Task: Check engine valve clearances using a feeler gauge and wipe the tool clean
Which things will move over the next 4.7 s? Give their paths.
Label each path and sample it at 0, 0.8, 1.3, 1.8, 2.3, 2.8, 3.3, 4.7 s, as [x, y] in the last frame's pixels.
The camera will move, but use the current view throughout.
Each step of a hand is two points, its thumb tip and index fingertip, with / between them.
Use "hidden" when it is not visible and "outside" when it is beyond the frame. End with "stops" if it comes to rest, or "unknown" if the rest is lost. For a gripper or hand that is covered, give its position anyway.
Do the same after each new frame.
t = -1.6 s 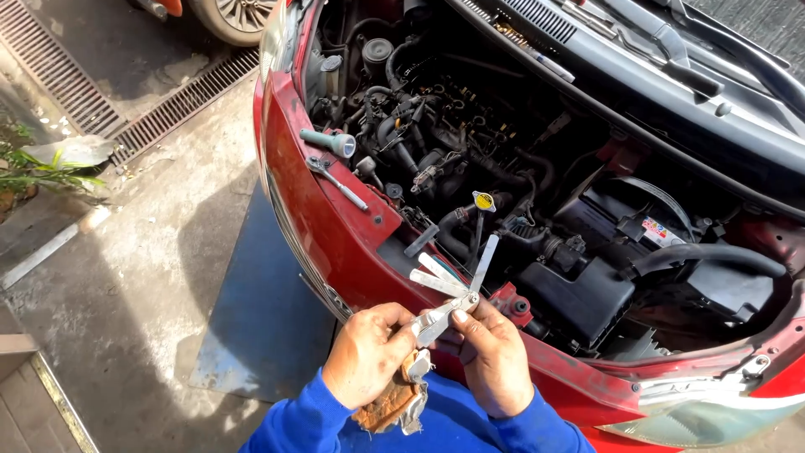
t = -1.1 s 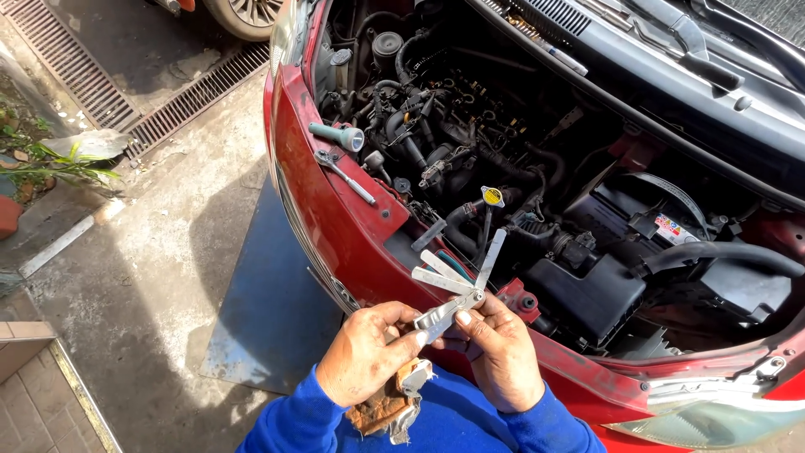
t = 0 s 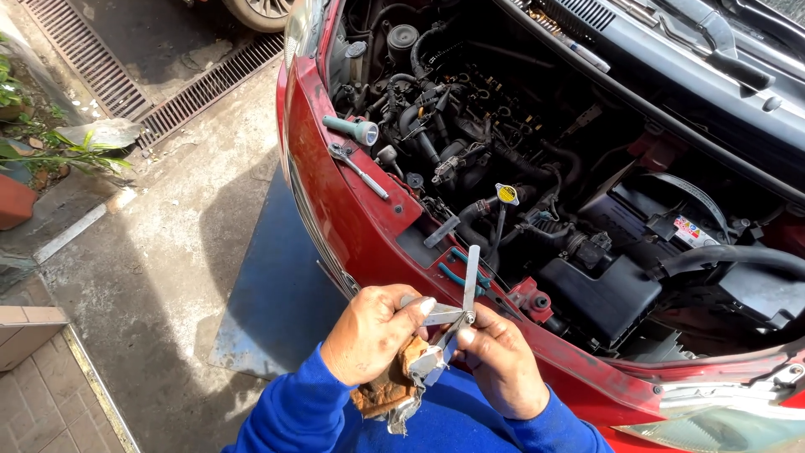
metal feeler gauge: [464, 317] [465, 327] [468, 329] [463, 331] [460, 330] [454, 332] [451, 338] [439, 339]
stained brown and white rag: [395, 388] [400, 394] [400, 405] [391, 411] [390, 409] [387, 411] [380, 395] [376, 361]
left hand: [431, 302]/[426, 332] [434, 321]/[435, 304] [429, 326]/[435, 332] [430, 345]/[437, 334] [422, 343]/[431, 331] [418, 347]/[426, 331] [404, 335]/[419, 325] [401, 299]/[426, 301]
right hand: [459, 334]/[444, 318] [450, 318]/[448, 336] [450, 330]/[445, 329] [443, 334]/[436, 331] [443, 333]/[430, 327] [444, 333]/[425, 330] [483, 297]/[420, 326] [450, 344]/[417, 342]

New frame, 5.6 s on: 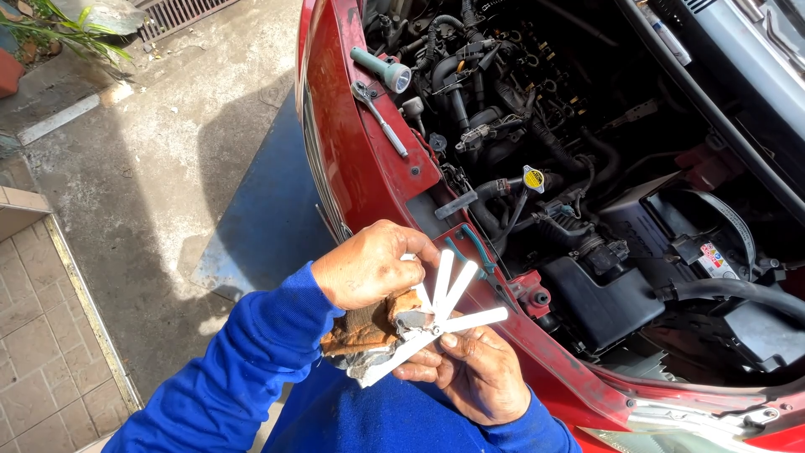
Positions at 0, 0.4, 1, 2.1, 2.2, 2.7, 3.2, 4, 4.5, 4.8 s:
metal feeler gauge: [436, 330] [436, 334] [434, 341] [449, 325] [455, 321] [429, 349] [428, 343] [431, 332] [449, 322] [470, 319]
stained brown and white rag: [370, 336] [369, 339] [365, 347] [351, 354] [340, 372] [316, 373] [315, 362] [322, 358] [345, 400] [324, 359]
left hand: [410, 272]/[440, 274] [410, 278]/[454, 262] [404, 284]/[448, 267] [435, 317]/[431, 263] [416, 341]/[411, 300] [378, 343]/[386, 341] [376, 330]/[384, 328] [379, 328]/[393, 327] [395, 354]/[449, 316] [405, 352]/[454, 312]
right hand: [443, 341]/[417, 315] [447, 344]/[411, 321] [441, 347]/[410, 337] [456, 336]/[430, 309] [460, 334]/[436, 309] [452, 337]/[461, 338] [479, 323]/[469, 347] [473, 315]/[473, 296] [480, 315]/[510, 278] [480, 329]/[493, 309]

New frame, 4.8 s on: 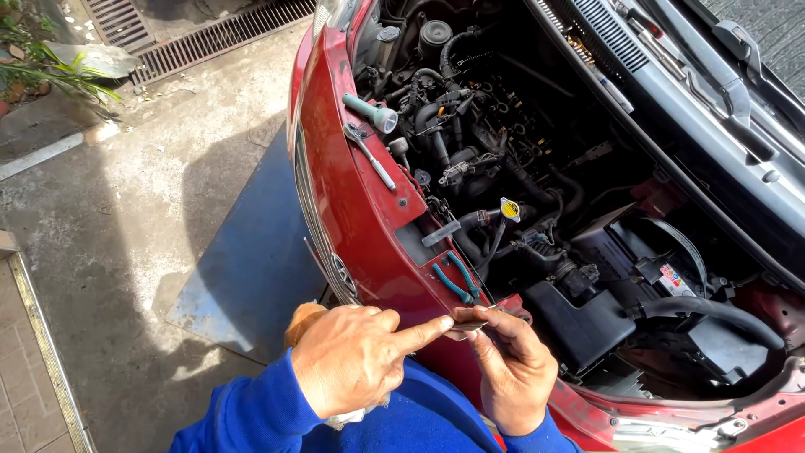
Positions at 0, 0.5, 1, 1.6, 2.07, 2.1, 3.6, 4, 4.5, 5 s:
metal feeler gauge: [460, 327] [457, 323] [449, 343] [446, 299] [496, 312] [491, 311] [566, 155] [549, 159] [538, 159] [545, 158]
stained brown and white rag: [324, 371] [323, 371] [355, 418] [386, 378] [404, 347] [407, 344] [413, 174] stops
left hand: [401, 362]/[445, 322] [402, 355]/[442, 314] [402, 366]/[447, 326] [411, 333]/[427, 288] [444, 296]/[434, 259] [447, 293]/[438, 272] [460, 186]/[455, 185] [460, 192]/[453, 190] stops
right hand: [470, 335]/[480, 316] [449, 331]/[462, 314] [461, 319]/[463, 309] [528, 300]/[537, 297] [481, 305]/[485, 302] [478, 303]/[482, 302] [561, 165]/[563, 158] [544, 171]/[544, 164] stops

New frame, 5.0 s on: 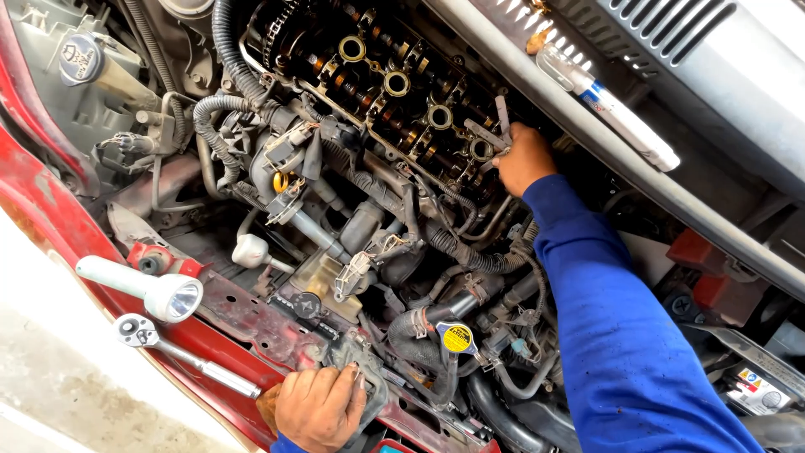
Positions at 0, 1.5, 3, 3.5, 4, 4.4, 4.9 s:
metal feeler gauge: [501, 138] [501, 138] outside outside outside outside outside
stained brown and white rag: [270, 403] [265, 405] [251, 433] outside outside outside outside
left hand: [361, 378]/[352, 366] [356, 376]/[348, 367] [338, 405]/[327, 409] outside outside outside outside
right hand: [497, 162]/[500, 149] [497, 161]/[505, 148] outside outside outside outside outside

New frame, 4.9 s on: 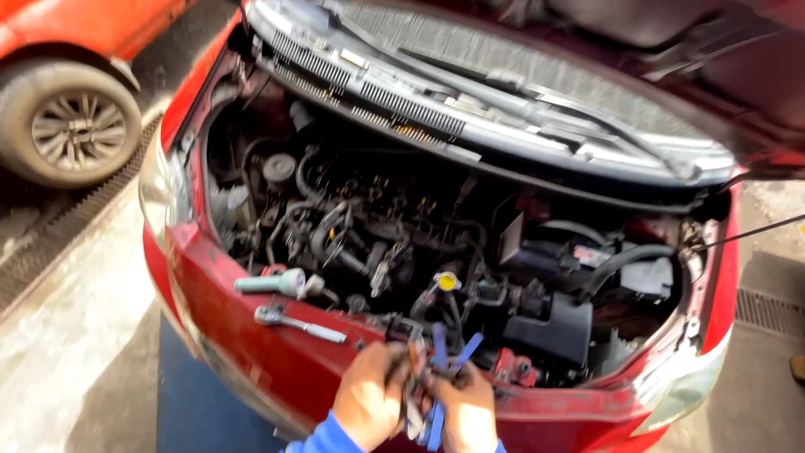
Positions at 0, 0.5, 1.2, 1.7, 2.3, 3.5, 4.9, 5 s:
metal feeler gauge: [443, 374] [383, 347] [378, 344] [387, 353] [389, 352] [394, 354] [391, 375] [386, 376]
stained brown and white rag: [413, 388] [307, 380] [295, 441] [303, 451] outside outside outside outside
left hand: [396, 364]/[403, 353] [345, 338]/[343, 351] [342, 384]/[331, 388] [349, 394]/[326, 415] [354, 405]/[357, 425] [388, 420]/[382, 409] [372, 438]/[364, 423] [375, 445]/[359, 429]
right hand: [426, 372]/[438, 363] [382, 351]/[382, 338] [370, 355]/[380, 325] [377, 377]/[387, 354] [386, 378]/[397, 349] [393, 397]/[401, 402] [427, 371]/[416, 366] [418, 367]/[413, 371]

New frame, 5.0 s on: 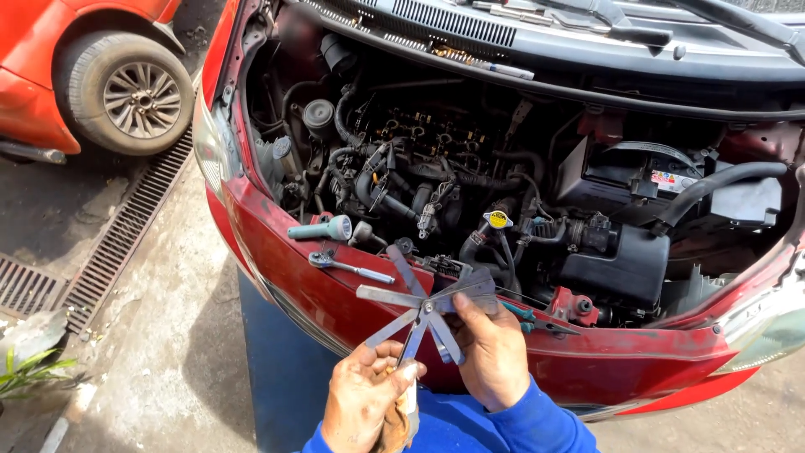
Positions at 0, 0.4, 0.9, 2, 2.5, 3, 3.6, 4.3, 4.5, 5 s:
metal feeler gauge: [426, 306] [414, 350] [387, 344] [364, 333] [379, 337] [382, 340] [383, 343] [375, 346] stops
stained brown and white rag: [400, 422] [272, 372] [325, 372] [306, 362] [339, 361] [317, 365] [339, 368] stops
left hand: [418, 369]/[403, 355] [280, 320]/[334, 323] [362, 317]/[359, 348] [335, 303]/[352, 312] [376, 303]/[368, 324] [353, 320]/[379, 321] [374, 310]/[377, 316] [368, 302]/[381, 317] [367, 310]/[378, 319] [370, 305]/[355, 323]
right hand: [457, 296]/[453, 301] [428, 329]/[437, 329] [415, 321]/[407, 309] [380, 334]/[368, 357] [375, 339]/[369, 331] [394, 330]/[385, 336] [403, 325]/[390, 342] [402, 323]/[377, 350] [398, 325]/[372, 347] [385, 330]/[386, 337]

